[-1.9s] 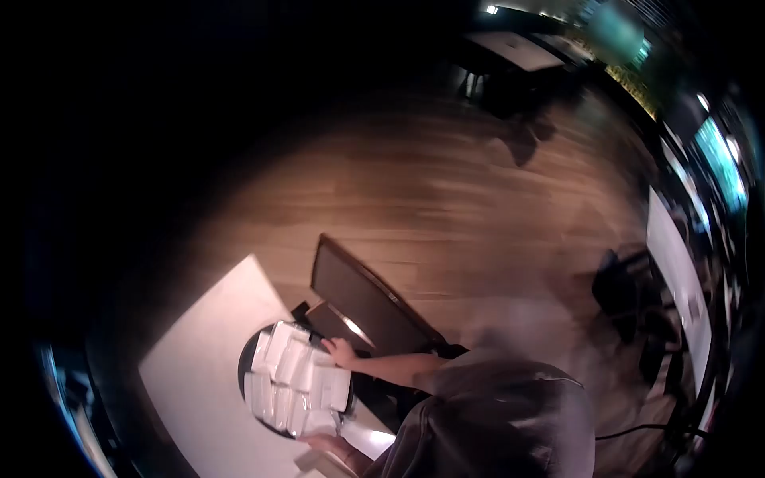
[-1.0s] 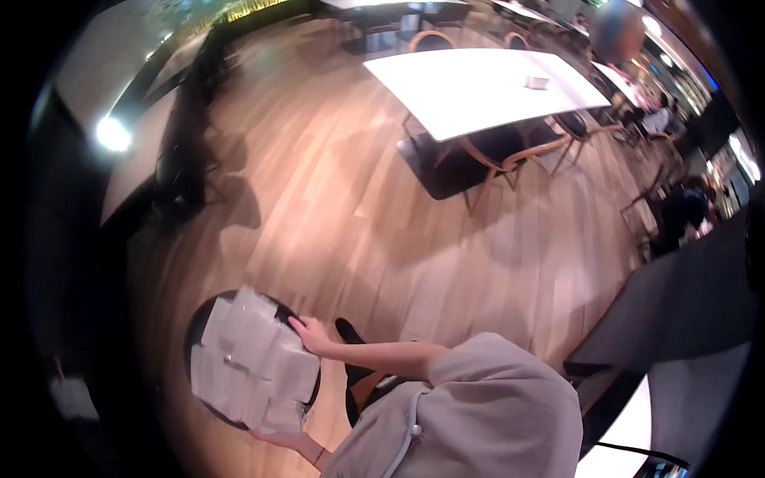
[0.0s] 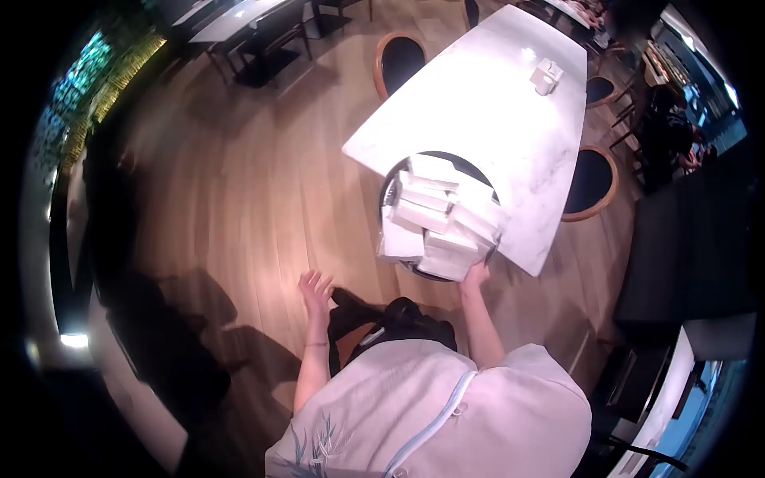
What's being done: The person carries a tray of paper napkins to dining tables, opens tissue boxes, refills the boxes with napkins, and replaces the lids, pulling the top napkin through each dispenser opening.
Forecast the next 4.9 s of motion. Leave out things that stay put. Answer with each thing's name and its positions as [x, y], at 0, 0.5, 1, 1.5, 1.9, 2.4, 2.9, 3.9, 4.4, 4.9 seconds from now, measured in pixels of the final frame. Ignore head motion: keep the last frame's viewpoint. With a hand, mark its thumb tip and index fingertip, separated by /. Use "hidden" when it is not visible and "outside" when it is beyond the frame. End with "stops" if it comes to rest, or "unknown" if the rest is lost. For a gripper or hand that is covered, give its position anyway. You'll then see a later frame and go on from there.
round black tray of napkin packs: [440, 216] [394, 95] [412, 28] [448, 1] [490, 4] [502, 82] stops
cream tissue box: [546, 74] [546, 74] [546, 74] [546, 74] [546, 74] [577, 62] [577, 58] [522, 26] [527, 22] [529, 18]
single white napkin: hidden hidden hidden [576, 84] [576, 84] [571, 13] [573, 15] outside stops
left hand: [301, 279]/[315, 272] [258, 65]/[261, 70] [294, 14]/[293, 20] outside outside [560, 13]/[567, 15] [565, 14]/[572, 17] outside/[537, 1] stops
right hand: [484, 255]/[477, 252] [395, 117]/[390, 123] [387, 34]/[387, 39] outside/[427, 2] outside/[471, 1] outside outside [534, 2]/[539, 5] [533, 0]/[535, 1] outside/[533, 1]

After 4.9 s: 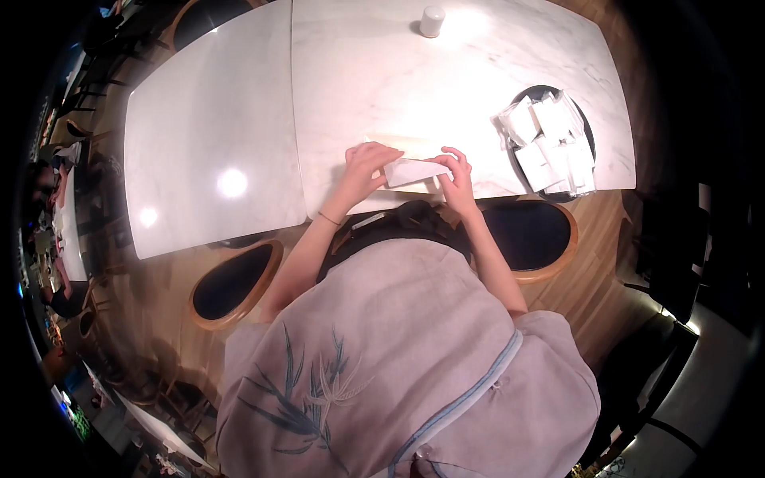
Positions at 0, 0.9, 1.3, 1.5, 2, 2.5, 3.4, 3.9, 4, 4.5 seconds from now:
single white napkin: [414, 172] [399, 174] [396, 173] [400, 171] [424, 164] [412, 163] [423, 155] [428, 165] [430, 165] [442, 164]
left hand: [388, 168]/[397, 153] [388, 204]/[376, 202] [390, 209]/[383, 180] [385, 212]/[401, 159] [412, 176]/[421, 166] [410, 166]/[421, 148] [411, 153]/[417, 145] [418, 158]/[422, 151] [420, 158]/[423, 150] [431, 174]/[443, 160]
right hand: [439, 173]/[430, 163] [412, 158]/[414, 155] [406, 157]/[410, 152] [416, 153]/[417, 146] [441, 166]/[440, 155] [423, 167]/[426, 153] [431, 160]/[429, 166] [440, 166]/[436, 177] [443, 167]/[439, 180] [460, 158]/[459, 153]

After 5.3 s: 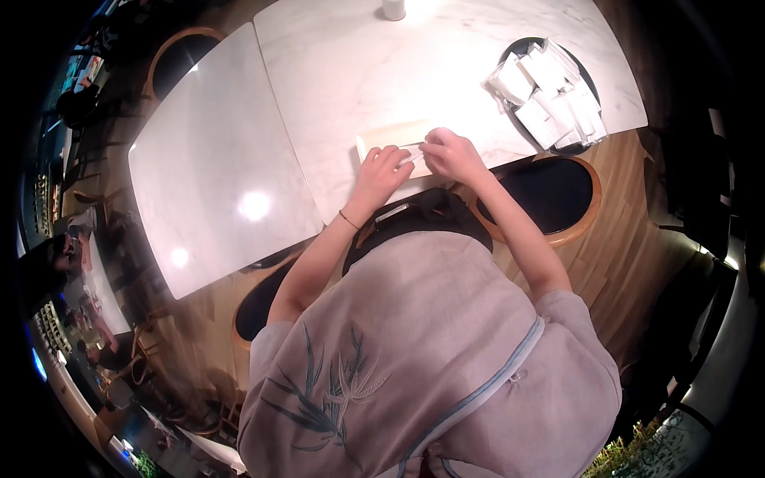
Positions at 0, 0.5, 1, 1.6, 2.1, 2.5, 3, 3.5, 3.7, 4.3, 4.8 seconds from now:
cream tissue box: [396, 151] [396, 151] [396, 151] [396, 151] [396, 151] [396, 150] [401, 149] [392, 163] [390, 166] [383, 175] [401, 163]
flat white tissue box lid: hidden hidden hidden hidden hidden hidden hidden [391, 161] [389, 164] [389, 148] [459, 128]
single white napkin: [414, 158] [417, 154] [406, 151] [411, 154] [408, 147] [405, 141] [404, 136] hidden hidden hidden hidden
left hand: [408, 170]/[407, 165] [412, 163]/[415, 155] [393, 157]/[395, 147] [413, 166]/[412, 156] [398, 158]/[392, 144] [391, 146]/[360, 126] [393, 194]/[378, 153] [348, 172]/[344, 171] [353, 189]/[334, 170] [358, 216]/[322, 160] [374, 189]/[369, 184]
right hand: [432, 154]/[427, 148] [434, 155]/[425, 146] [433, 157]/[425, 147] [428, 159]/[423, 151] [430, 149]/[433, 140] [428, 146]/[427, 127] [437, 162]/[444, 102] [422, 126]/[418, 167] [414, 139]/[419, 148] [370, 187]/[377, 163] [450, 151]/[456, 139]

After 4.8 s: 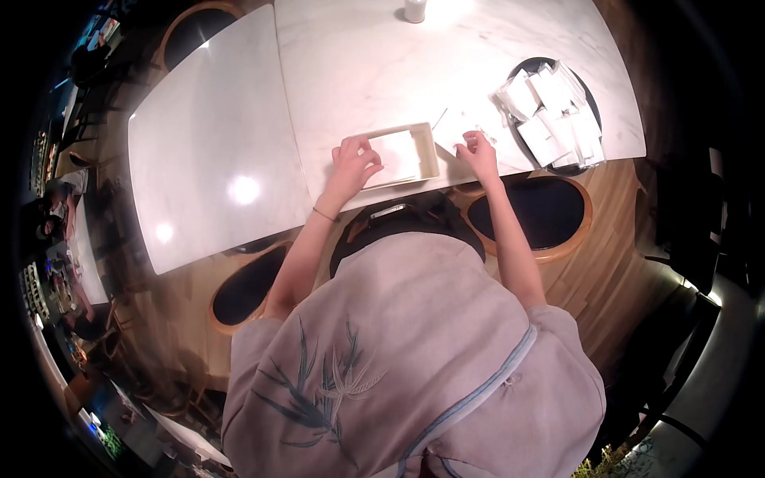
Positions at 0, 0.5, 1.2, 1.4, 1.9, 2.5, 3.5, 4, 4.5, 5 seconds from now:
cream tissue box: [396, 158] [396, 158] [429, 146] [455, 138] [466, 151] stops
flat white tissue box lid: [464, 129] [497, 143] stops
clear plastic napkin wrapper: [516, 97] [516, 97] [516, 97] [516, 97] [591, 88] [552, 68] [427, 131] [390, 152] [343, 159] [359, 153]
stack of white napkins: hidden hidden hidden hidden hidden hidden [435, 130] [439, 152] [488, 103] [456, 134]
stack of white napkins: hidden hidden hidden hidden hidden hidden hidden hidden [345, 157] [362, 152]
left hand: [381, 168]/[377, 162] [431, 208]/[437, 199] [416, 158]/[397, 137] [440, 149]/[420, 135] [450, 141]/[439, 121] [434, 109]/[423, 102] [428, 140]/[415, 123] [383, 143]/[399, 128] [331, 160]/[320, 158] [430, 152]/[447, 122]
right hand: [458, 144]/[465, 134] [463, 144]/[458, 141] [471, 144]/[475, 135] [495, 142]/[494, 137] [570, 104]/[588, 96] [553, 96]/[554, 86] [451, 149]/[457, 124] [450, 167]/[446, 146] [525, 114]/[503, 102] [491, 135]/[478, 132]

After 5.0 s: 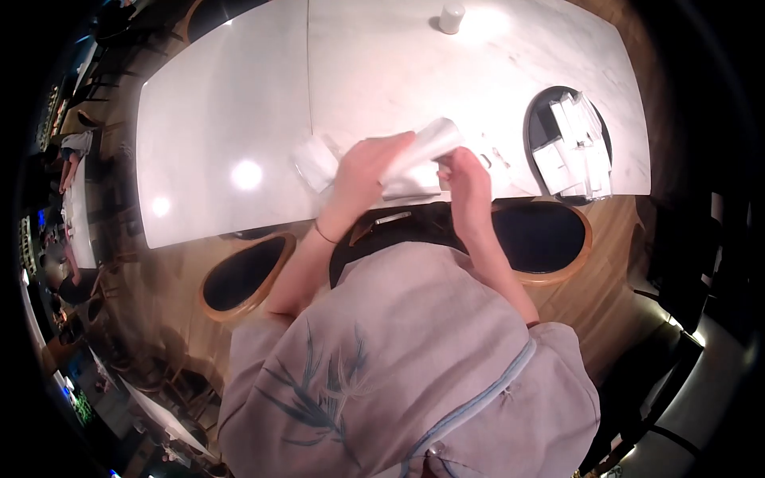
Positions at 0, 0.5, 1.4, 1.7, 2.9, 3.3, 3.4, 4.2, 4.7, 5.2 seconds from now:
clear plastic napkin wrapper: [316, 163] [316, 163] [316, 163] [316, 163] [316, 163] [319, 160] [317, 161] [336, 167] [326, 165] [326, 147]
stack of white napkins: [418, 149] [405, 133] [407, 134] [408, 133] [410, 164] [411, 160] [424, 160] stops
stack of white napkins: [317, 161] [317, 161] [317, 161] [317, 161] [317, 161] [321, 160] [320, 161] [343, 167] [368, 158] [402, 167]
left hand: [392, 164]/[410, 136] [396, 134]/[399, 126] [386, 137]/[399, 121] [387, 135]/[400, 119] [380, 173]/[405, 170] [308, 154]/[290, 144] [314, 162]/[293, 170] [340, 170]/[338, 157] [301, 162]/[323, 158] [364, 143]/[380, 142]
right hand: [455, 154]/[443, 149] [446, 200]/[440, 199] [425, 204]/[426, 199] [427, 200]/[426, 200] [437, 171]/[439, 161] [444, 164]/[442, 149] [428, 167]/[423, 152] [356, 178]/[364, 147] [380, 158]/[375, 154] [418, 146]/[404, 141]

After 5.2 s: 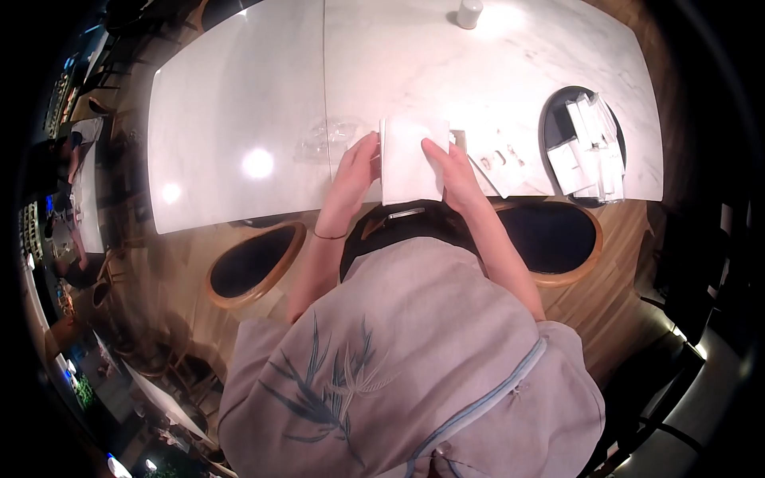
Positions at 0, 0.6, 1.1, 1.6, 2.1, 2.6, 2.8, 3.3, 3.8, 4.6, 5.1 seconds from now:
stack of white napkins: [414, 159] [431, 168] [431, 172] [412, 163] [464, 152] [533, 153] [526, 150] [525, 138] [426, 130] [413, 107] [444, 116]
left hand: [374, 134]/[390, 133] [387, 132]/[411, 135] [398, 144]/[416, 143] [416, 166]/[417, 156] [409, 149]/[412, 147] [413, 154]/[407, 150] [412, 161]/[405, 156] [422, 198]/[418, 187] [401, 131]/[404, 121] [385, 105]/[386, 123] [408, 113]/[413, 122]
right hand: [429, 137]/[415, 133] [441, 141]/[422, 142] [439, 144]/[420, 145] [440, 149]/[443, 137] [485, 166]/[486, 148] [545, 163]/[545, 150] [542, 162]/[541, 151] [512, 149]/[518, 138] [432, 180]/[437, 158] [437, 184]/[432, 175] [438, 209]/[438, 204]

